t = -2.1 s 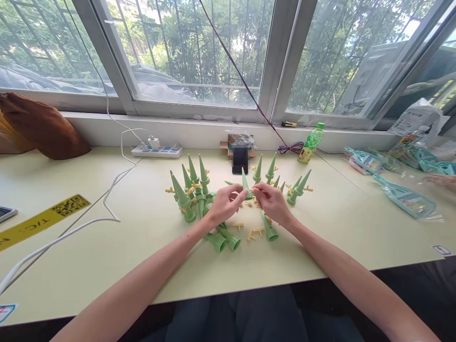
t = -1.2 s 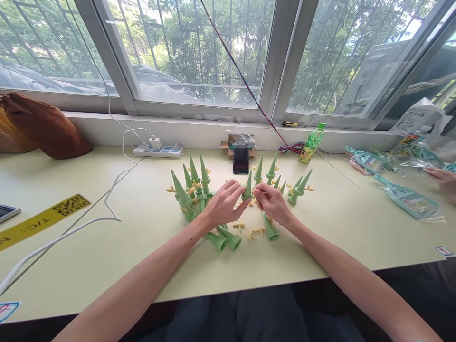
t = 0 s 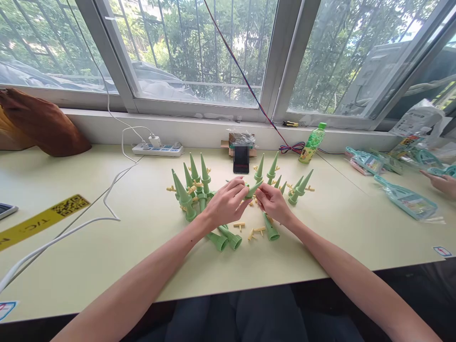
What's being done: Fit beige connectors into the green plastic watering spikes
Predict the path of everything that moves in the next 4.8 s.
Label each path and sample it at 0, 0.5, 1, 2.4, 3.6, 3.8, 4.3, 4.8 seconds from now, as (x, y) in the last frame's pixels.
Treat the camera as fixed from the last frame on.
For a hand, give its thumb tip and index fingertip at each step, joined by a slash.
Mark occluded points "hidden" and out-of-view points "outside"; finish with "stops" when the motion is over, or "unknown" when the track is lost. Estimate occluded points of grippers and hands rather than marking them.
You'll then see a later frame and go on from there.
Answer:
left hand: (250, 200)/(252, 196) (251, 200)/(254, 199) (251, 199)/(254, 199) (244, 195)/(256, 190) (245, 195)/(250, 183) (246, 189)/(247, 182) (251, 186)/(249, 191) (247, 188)/(245, 195)

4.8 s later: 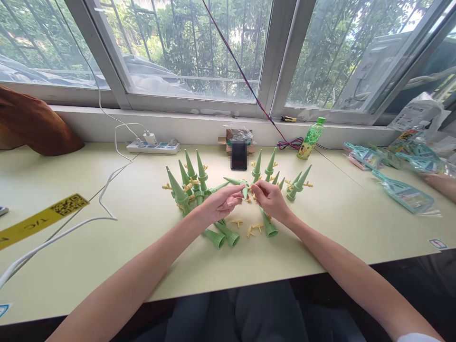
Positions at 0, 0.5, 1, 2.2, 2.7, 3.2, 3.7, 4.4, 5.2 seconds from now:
left hand: (245, 185)/(243, 192) (243, 185)/(242, 191) (247, 187)/(244, 193) (249, 188)/(247, 184) (250, 189)/(248, 183) (252, 191)/(250, 182) (251, 195)/(252, 182) (250, 190)/(247, 176) (250, 191)/(239, 200)

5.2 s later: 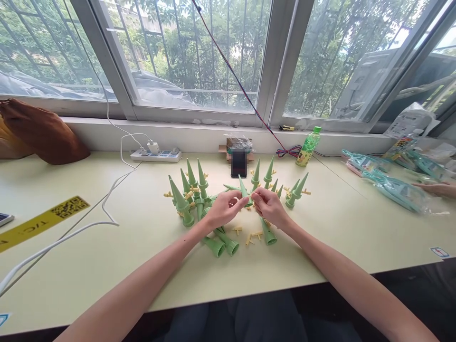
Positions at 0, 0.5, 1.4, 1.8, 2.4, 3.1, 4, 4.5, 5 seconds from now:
green plastic watering spike: (244, 192) (246, 194) (247, 199) (248, 202) (248, 196) (247, 197) (247, 191) stops
left hand: (250, 198)/(240, 207) (248, 205)/(243, 205) (250, 194)/(246, 204) (251, 201)/(243, 206) (246, 200)/(249, 194) (243, 190)/(240, 201) (251, 202)/(248, 200) (248, 204)/(248, 201) (246, 194)/(245, 193)

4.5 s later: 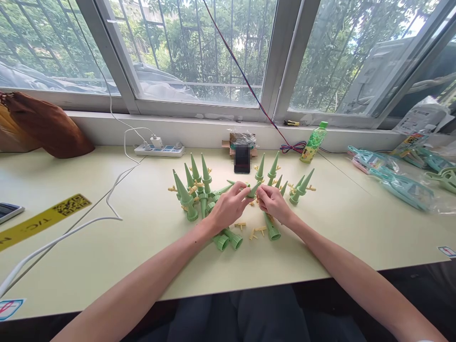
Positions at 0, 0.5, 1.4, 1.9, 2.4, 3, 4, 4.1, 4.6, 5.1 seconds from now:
green plastic watering spike: (254, 191) (253, 188) (254, 197) (252, 195) (252, 194) (253, 199) (247, 197) (247, 197) (237, 198) (237, 202)
left hand: (251, 199)/(252, 197) (249, 189)/(248, 189) (257, 195)/(249, 195) (254, 197)/(248, 193) (254, 198)/(249, 192) (256, 196)/(247, 193) (254, 194)/(249, 183) (254, 194)/(250, 184) (241, 194)/(238, 187) (240, 197)/(241, 190)
right hand: (256, 188)/(264, 200) (259, 184)/(264, 196) (258, 187)/(264, 199) (257, 186)/(263, 200) (257, 187)/(263, 200) (257, 189)/(264, 200) (253, 191)/(255, 201) (253, 190)/(255, 199) (255, 193)/(254, 196) (255, 198)/(252, 196)

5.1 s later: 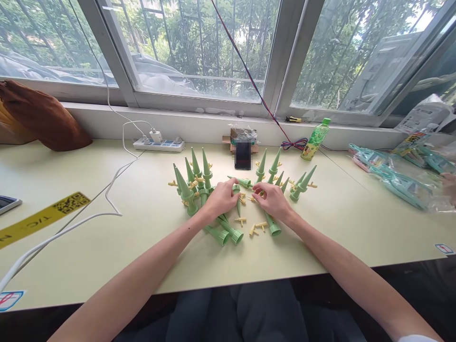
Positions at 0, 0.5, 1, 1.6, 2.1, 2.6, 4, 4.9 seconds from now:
green plastic watering spike: (237, 198) (237, 198) (237, 200) (238, 204) (238, 204) (238, 205) (235, 208) (238, 202)
beige plastic connector: (259, 193) (260, 195) (257, 198) (249, 191) (250, 187) (250, 188) (252, 188) (248, 190)
left hand: (240, 193)/(241, 186) (235, 183)/(241, 180) (234, 185)/(243, 180) (243, 185)/(242, 192) (248, 191)/(249, 188) (247, 190)/(249, 191) (240, 191)/(237, 192) (241, 186)/(239, 185)

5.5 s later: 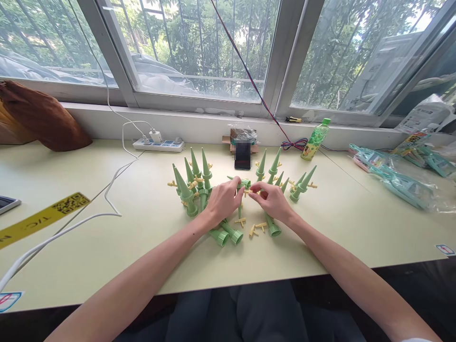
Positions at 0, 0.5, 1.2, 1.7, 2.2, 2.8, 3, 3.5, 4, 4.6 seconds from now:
right hand: (250, 193)/(250, 192) (250, 192)/(250, 193) (250, 191)/(252, 199) stops

